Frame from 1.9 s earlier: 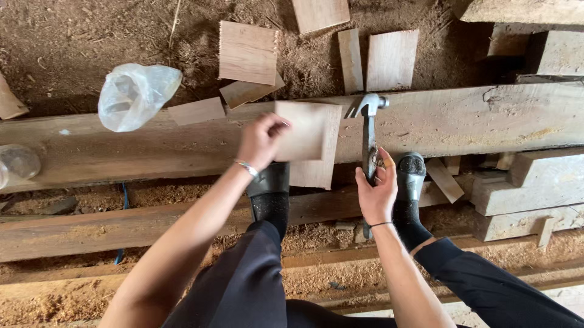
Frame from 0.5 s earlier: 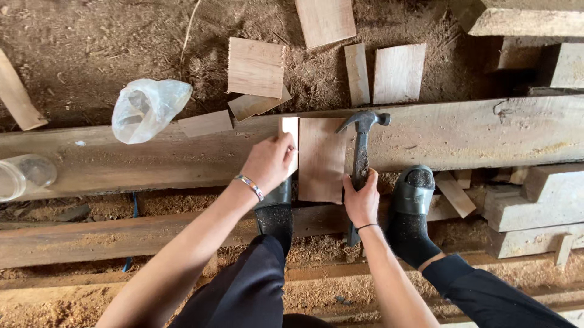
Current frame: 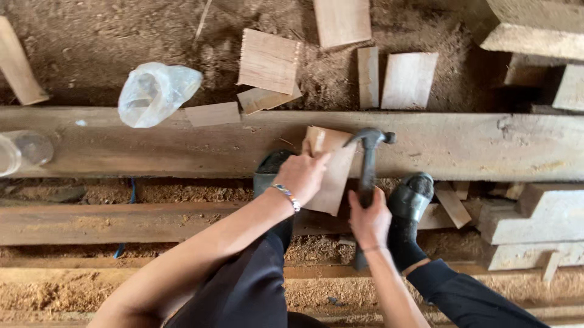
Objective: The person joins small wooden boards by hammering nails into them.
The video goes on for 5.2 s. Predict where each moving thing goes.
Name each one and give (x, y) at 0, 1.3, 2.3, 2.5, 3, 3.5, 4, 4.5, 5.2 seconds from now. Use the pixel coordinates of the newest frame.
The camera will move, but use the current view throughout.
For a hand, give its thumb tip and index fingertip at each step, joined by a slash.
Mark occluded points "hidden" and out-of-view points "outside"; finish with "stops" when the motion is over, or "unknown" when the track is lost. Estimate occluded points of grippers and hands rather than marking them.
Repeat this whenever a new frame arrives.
claw hammer: (368, 175) (386, 121) (396, 146) (422, 130) (411, 139) (396, 146) (421, 162) (356, 243) (371, 235)
small square wooden board: (316, 146) (326, 161) (325, 159) (322, 158) (324, 159) (326, 163) (320, 165) stops
left hand: (324, 164)/(322, 162) (335, 194)/(327, 190) (336, 187)/(328, 184) (337, 188)/(329, 185) (335, 189)/(329, 184) (335, 192)/(327, 188) stops
right hand: (351, 191)/(363, 189) (391, 150)/(383, 109) (435, 167)/(400, 141) (453, 143)/(407, 124) (431, 151)/(399, 129) (428, 157)/(391, 137) (436, 173)/(412, 152) (380, 249)/(367, 234) (396, 243)/(378, 232)

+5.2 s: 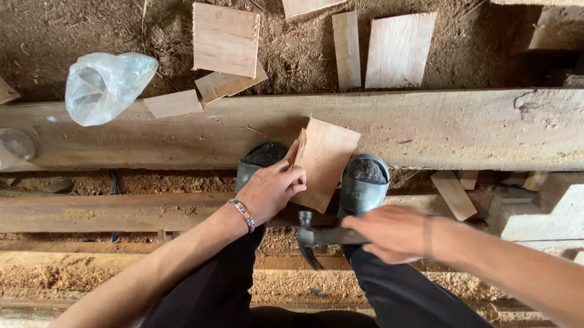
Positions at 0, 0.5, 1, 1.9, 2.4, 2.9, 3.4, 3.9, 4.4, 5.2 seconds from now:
claw hammer: (345, 236) (394, 105) (385, 125) (386, 136) (383, 133) (382, 108) (372, 119) (376, 118) (376, 118) (347, 92)
small square wooden board: (299, 153) (298, 152) (299, 152) (299, 152) (300, 153) (283, 163) stops
left hand: (303, 188)/(294, 186) (301, 187)/(292, 184) (303, 188)/(293, 186) (302, 186)/(292, 184) (314, 190)/(307, 183) (258, 129)/(267, 125) (288, 127)/(279, 127) (288, 130)/(276, 118) (284, 123)/(277, 122) (287, 128)/(281, 128)
right hand: (369, 248)/(354, 233) (472, 115)/(407, 97) (424, 135)/(371, 114) (403, 147)/(366, 126) (415, 145)/(371, 125) (412, 117)/(379, 104) (388, 137)/(361, 103) (389, 134)/(367, 102) (398, 131)/(366, 101) (344, 112)/(357, 97)

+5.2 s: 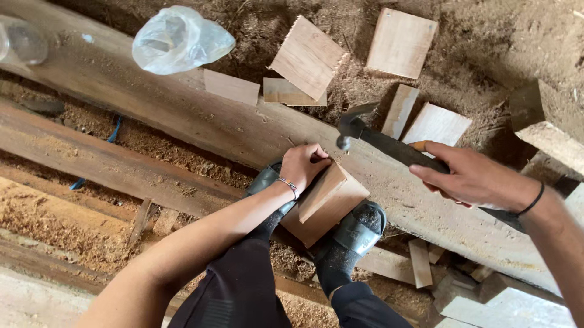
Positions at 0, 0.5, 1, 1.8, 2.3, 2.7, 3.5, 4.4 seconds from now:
claw hammer: (411, 157) (382, 137) (379, 138) (434, 179) (414, 206) (411, 218) (417, 219) (438, 217)
small square wooden board: (322, 191) (322, 191) (322, 191) (322, 191) (322, 191) (322, 191) (341, 186) (346, 168)
left hand: (330, 160)/(323, 158) (333, 163)/(319, 154) (332, 160)/(320, 156) (329, 147)/(327, 139) (313, 153)/(310, 150) (321, 169)/(315, 167) (355, 176)/(352, 173) (372, 165)/(379, 148)
right hand: (409, 172)/(412, 163) (378, 151)/(381, 130) (374, 152)/(379, 131) (429, 190)/(427, 165) (410, 216)/(410, 192) (409, 234)/(410, 217) (414, 233)/(418, 208) (433, 229)/(441, 207)

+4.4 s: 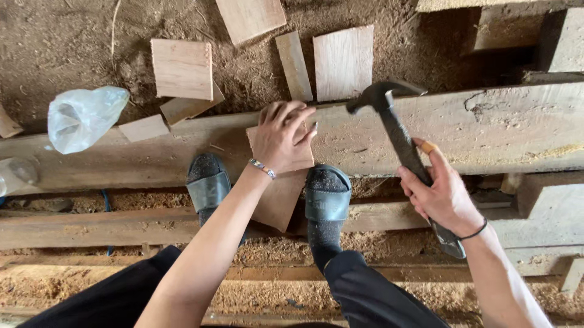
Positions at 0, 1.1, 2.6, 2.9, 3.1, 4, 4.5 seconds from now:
claw hammer: (408, 155) (419, 147) (400, 144) (409, 148) (405, 163) (410, 167) (415, 162)
small square wooden board: (281, 148) (260, 123) (247, 115) stops
longer rectangular wooden board: (281, 191) (281, 191) (281, 191) (281, 191) (281, 191) (290, 185) (180, 159)
small metal nail: hidden (312, 126) (318, 124) (272, 142) hidden hidden hidden
left hand: (313, 130)/(308, 111) (258, 147)/(256, 139) (318, 123)/(311, 120) (278, 147)/(270, 138) (262, 172)/(254, 165) (270, 202)/(267, 200) (164, 160)/(160, 153)
right hand: (400, 173)/(413, 140) (413, 165)/(424, 135) (392, 154)/(410, 131) (398, 163)/(419, 141) (396, 180)/(417, 157) (400, 186)/(421, 166) (402, 180)/(428, 160)

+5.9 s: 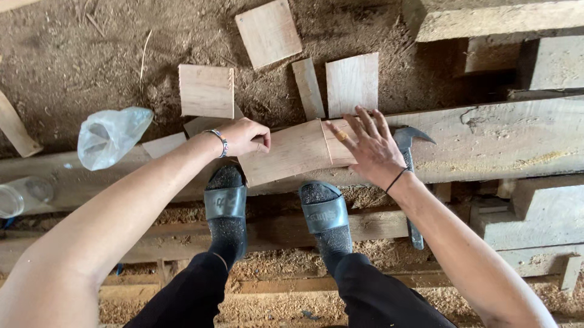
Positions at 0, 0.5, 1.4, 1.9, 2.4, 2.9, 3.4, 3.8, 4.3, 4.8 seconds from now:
claw hammer: (407, 169) (407, 169) (407, 169) (407, 169) (407, 169) (407, 169) (407, 169) (407, 169) (410, 180) (404, 191)
small metal nail: hidden hidden (302, 128) (308, 144) (315, 144) (315, 141) (317, 141) (317, 144) stops
left hand: (268, 151)/(266, 147) (276, 157)/(273, 152) (303, 129)/(297, 127) (307, 146)/(304, 138) (312, 150)/(311, 142) (311, 148)/(311, 140) (309, 148)/(310, 138) (315, 144)/(312, 142) (319, 146)/(314, 143) (321, 145)/(315, 141)
right hand: (351, 165)/(328, 122) (333, 174)/(316, 137) (330, 175)/(318, 133) (331, 179)/(317, 135) (331, 177)/(322, 133) (332, 179)/(323, 125) (333, 178)/(325, 121) (324, 183)/(332, 124) (399, 204)/(425, 188) (393, 210)/(406, 198)

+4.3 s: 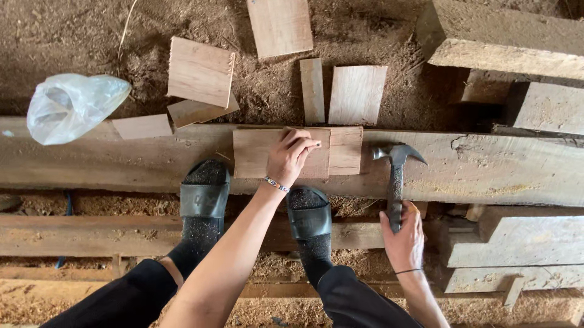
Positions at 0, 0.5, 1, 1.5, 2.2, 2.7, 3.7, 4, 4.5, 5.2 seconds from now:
claw hammer: (395, 191) (392, 201) (355, 206) (353, 202) (360, 200) (360, 201) (355, 196) (356, 197) (358, 195) (371, 194)
left hand: (317, 148)/(313, 144) (319, 147)/(315, 142) (317, 146)/(312, 145) (319, 147)/(313, 144) (320, 143)/(315, 139) (320, 145)/(315, 140) (318, 164)/(309, 130) (306, 188)/(308, 124) (307, 187)/(315, 126) (309, 187)/(314, 126)
right hand: (382, 213)/(406, 200) (379, 218)/(391, 208) (352, 220)/(364, 198) (353, 217)/(361, 199) (357, 215)/(371, 200) (357, 214)/(368, 197) (356, 209)/(363, 192) (354, 209)/(363, 192) (356, 208)/(366, 190) (370, 213)/(383, 201)

